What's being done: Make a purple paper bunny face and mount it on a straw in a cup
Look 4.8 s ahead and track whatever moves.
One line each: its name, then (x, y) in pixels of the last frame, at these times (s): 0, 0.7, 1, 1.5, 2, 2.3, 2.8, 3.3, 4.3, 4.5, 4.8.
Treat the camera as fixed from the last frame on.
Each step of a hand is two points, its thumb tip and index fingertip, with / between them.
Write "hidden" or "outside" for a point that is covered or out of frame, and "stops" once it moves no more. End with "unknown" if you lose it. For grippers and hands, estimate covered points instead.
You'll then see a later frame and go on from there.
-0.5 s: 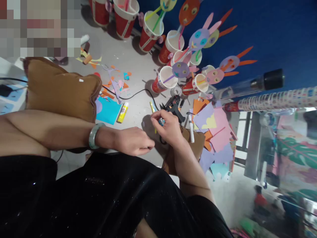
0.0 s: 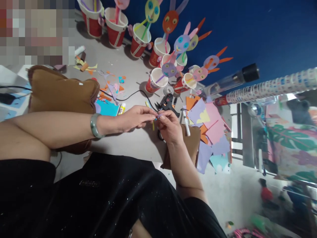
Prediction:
small purple paper oval: (156, 116) (150, 150) (147, 152) (147, 138) hidden hidden hidden (138, 123) stops
tiny purple paper cutout: (158, 116) (171, 122) (163, 114) (161, 115) hidden hidden hidden hidden (144, 125) (144, 129) (144, 131)
black-handled scissors: (161, 134) (161, 134) (161, 134) (161, 134) (162, 126) stops
left hand: (153, 117)/(157, 118) (147, 148)/(148, 151) (145, 149)/(144, 154) (145, 136)/(143, 137) (139, 123)/(136, 124) (137, 121)/(135, 124) (137, 120)/(134, 122) (130, 138)/(133, 138) (135, 137)/(139, 134) (135, 136)/(141, 129) (134, 138)/(139, 128)
right hand: (160, 115)/(163, 117) (172, 122)/(171, 121) (162, 116)/(161, 113) (161, 117)/(161, 118) (148, 130)/(145, 130) (145, 131)/(142, 130) (139, 132)/(138, 124) (138, 133)/(138, 124) (143, 135)/(141, 120) (148, 136)/(144, 126) (149, 138)/(144, 135)

